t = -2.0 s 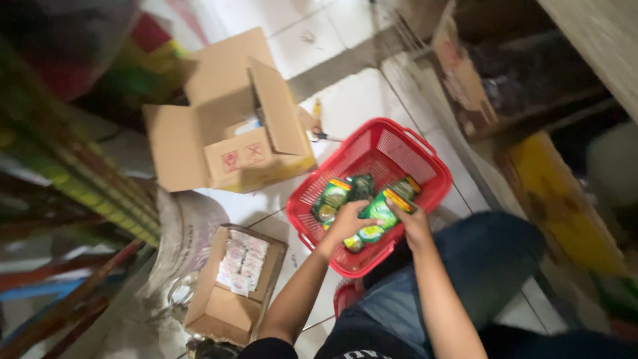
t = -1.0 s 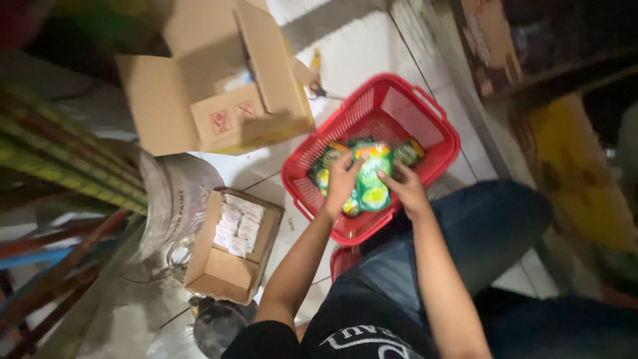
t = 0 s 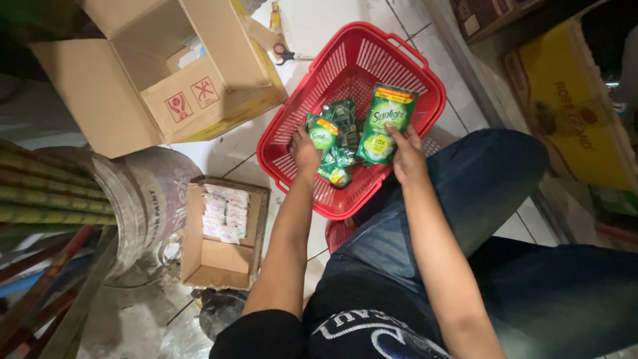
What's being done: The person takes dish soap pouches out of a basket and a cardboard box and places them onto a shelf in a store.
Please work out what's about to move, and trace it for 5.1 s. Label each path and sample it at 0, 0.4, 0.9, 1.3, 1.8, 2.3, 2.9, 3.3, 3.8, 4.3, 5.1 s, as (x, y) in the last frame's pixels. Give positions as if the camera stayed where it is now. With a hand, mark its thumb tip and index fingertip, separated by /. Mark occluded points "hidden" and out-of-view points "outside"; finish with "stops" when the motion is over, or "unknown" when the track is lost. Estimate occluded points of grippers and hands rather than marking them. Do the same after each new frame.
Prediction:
green Sunlight dish soap pouch: (385, 125) (389, 124) (385, 111) (466, 162) (561, 209) (564, 253) (572, 272) (592, 284) (605, 275) (615, 281) (612, 291)
green Sunlight dish soap pouch: (321, 135) (320, 137) (337, 95) (443, 141) (615, 234) (636, 260) (612, 247) (636, 256) outside (596, 267) (579, 279)
left hand: (325, 150)/(304, 125) (322, 153)/(313, 142) (345, 114)/(338, 99) (423, 176)/(420, 121) (504, 252)/(553, 185) (519, 271)/(596, 255) (507, 232)/(533, 199) (503, 245)/(523, 214) (564, 255)/(588, 239) (543, 250)/(573, 231) (527, 229)/(546, 221)
right hand: (389, 128)/(394, 117) (388, 130)/(394, 118) (383, 117)/(385, 99) (462, 176)/(474, 140) (548, 224)/(568, 189) (546, 250)/(539, 228) (542, 264)/(553, 244) (561, 274)/(578, 249) (570, 270)/(591, 245) (553, 262)/(569, 252) (555, 274)/(569, 266)

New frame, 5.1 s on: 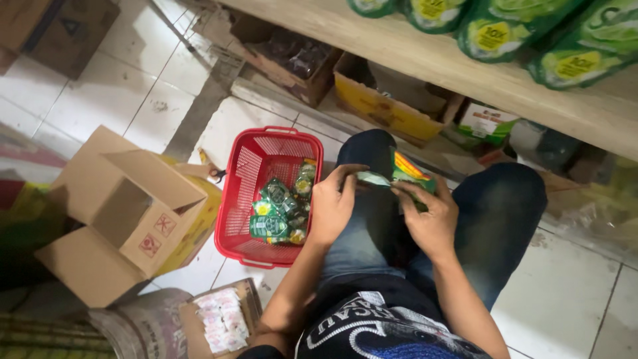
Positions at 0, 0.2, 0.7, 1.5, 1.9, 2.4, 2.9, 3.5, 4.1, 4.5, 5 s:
green Sunlight dish soap pouch: (414, 177) (435, 173) (428, 181) (439, 172) (442, 148) (561, 20) (578, 27) (583, 6) stops
green Sunlight dish soap pouch: (371, 178) (386, 188) (374, 181) (415, 154) (439, 127) (453, 126) (454, 137) (459, 145) (317, 192) (256, 203) (255, 186)
left hand: (353, 174)/(364, 165) (367, 192)/(365, 173) (364, 185)/(360, 174) (420, 172)/(412, 138) (446, 150)/(439, 112) (456, 135)/(447, 99) (455, 147)/(448, 117) (456, 150)/(451, 121) (300, 189)/(299, 190) (229, 201)/(243, 201) (233, 190)/(241, 179)
right hand: (400, 192)/(399, 182) (420, 191)/(416, 179) (412, 204)/(406, 191) (464, 165)/(484, 143) (467, 164)/(466, 160) (595, 44)/(631, 28) (562, 58)/(636, 38) (539, 138)/(552, 117) (328, 197)/(326, 187) (270, 221)/(266, 207) (274, 199)/(273, 188)

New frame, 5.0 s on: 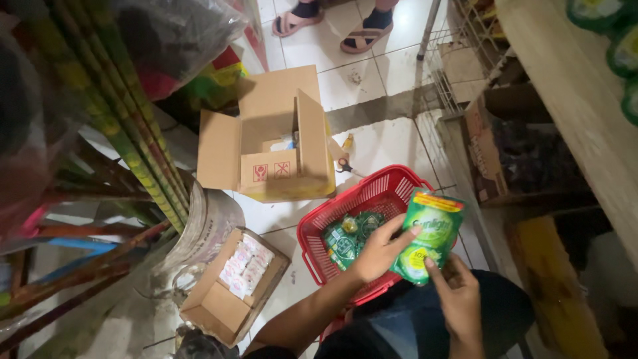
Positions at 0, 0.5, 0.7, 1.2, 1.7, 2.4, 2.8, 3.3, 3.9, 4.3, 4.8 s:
green Sunlight dish soap pouch: (427, 237) (431, 226) (433, 228) (435, 232) (446, 233) (450, 237) (496, 234) outside outside outside hidden
left hand: (417, 231)/(423, 221) (420, 253)/(420, 217) (423, 254)/(422, 217) (417, 275)/(427, 219) (414, 266)/(431, 229) (427, 250)/(427, 230) (478, 246)/(472, 218) outside outside outside outside
right hand: (428, 263)/(430, 250) (419, 272)/(456, 233) (417, 276)/(437, 238) (433, 279)/(443, 245) (443, 279)/(454, 247) (453, 288)/(456, 253) (519, 296)/(541, 268) outside outside outside outside

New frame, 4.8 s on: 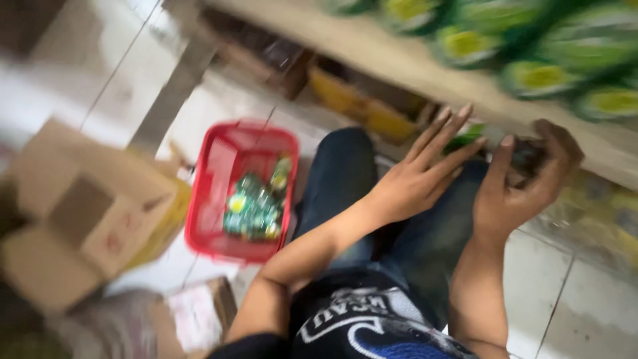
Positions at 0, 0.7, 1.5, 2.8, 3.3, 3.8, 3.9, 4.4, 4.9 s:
green Sunlight dish soap pouch: (256, 195) (270, 189) (270, 192) (258, 187) (258, 186) (265, 190) (265, 194) (270, 195) (273, 198)
left hand: (458, 171)/(481, 142) (277, 209)/(265, 198) (274, 200)/(275, 192) (254, 192)/(254, 190) (254, 193)/(253, 190) (263, 197)/(258, 190) (267, 196)/(263, 187) (271, 199)/(269, 191) (275, 202)/(274, 193)
right hand: (512, 137)/(536, 127) (297, 206)/(286, 179) (283, 186)/(294, 172) (278, 189)/(278, 184) (284, 188)/(282, 177) (287, 194)/(286, 185) (285, 195)/(284, 188) (288, 194)/(288, 187) (291, 193)/(290, 187)

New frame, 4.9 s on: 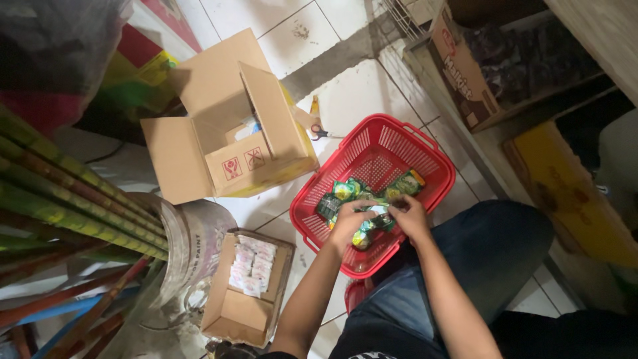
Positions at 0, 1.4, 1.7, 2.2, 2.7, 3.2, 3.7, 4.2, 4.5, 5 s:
green Sunlight dish soap pouch: (376, 209) (420, 199) (421, 198) (390, 225) (401, 219) (414, 211) (418, 213) (423, 228) (439, 247) (485, 282)
green Sunlight dish soap pouch: (329, 206) (347, 212) (358, 215) (362, 214) (376, 206) (397, 191) (403, 193) (397, 214) (407, 232) (459, 253)
green Sunlight dish soap pouch: hidden (361, 237) (361, 237) (360, 238) (358, 238) (357, 239) (361, 235) (369, 221) (407, 209) (439, 251)
left hand: (376, 214)/(377, 203) (354, 210)/(361, 201) (358, 205)/(355, 197) (361, 197)/(370, 194) (379, 201)/(382, 194) (354, 213)/(350, 208) (358, 226)/(350, 213) (381, 203)/(380, 199) (429, 211)/(429, 198) (438, 234)/(439, 224)
right hand: (390, 209)/(391, 202) (418, 196)/(429, 187) (419, 193)/(425, 184) (387, 217)/(381, 209) (399, 204)/(401, 192) (417, 199)/(414, 193) (421, 200)/(417, 192) (423, 219)/(419, 207) (436, 234)/(433, 223) (494, 259)/(497, 240)

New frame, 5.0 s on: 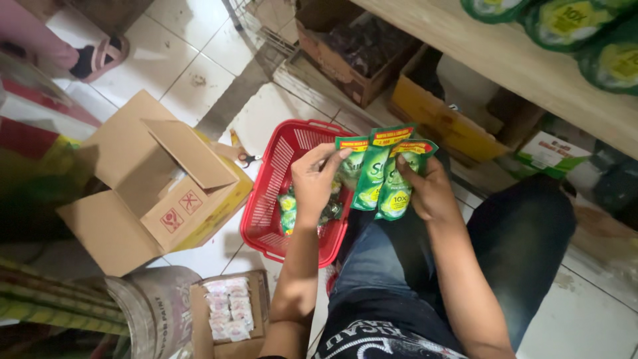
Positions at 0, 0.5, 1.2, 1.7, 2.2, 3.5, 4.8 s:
green Sunlight dish soap pouch: (403, 181) (434, 176) outside outside outside outside outside
green Sunlight dish soap pouch: (376, 168) (406, 151) (599, 171) outside outside outside outside
green Sunlight dish soap pouch: (351, 163) (382, 152) (566, 132) (631, 124) (633, 121) outside outside
left hand: (347, 152)/(346, 147) (401, 169)/(390, 137) (567, 163)/(569, 148) (637, 155)/outside outside outside outside
right hand: (399, 160)/(397, 147) (433, 151)/(430, 138) outside outside outside outside outside

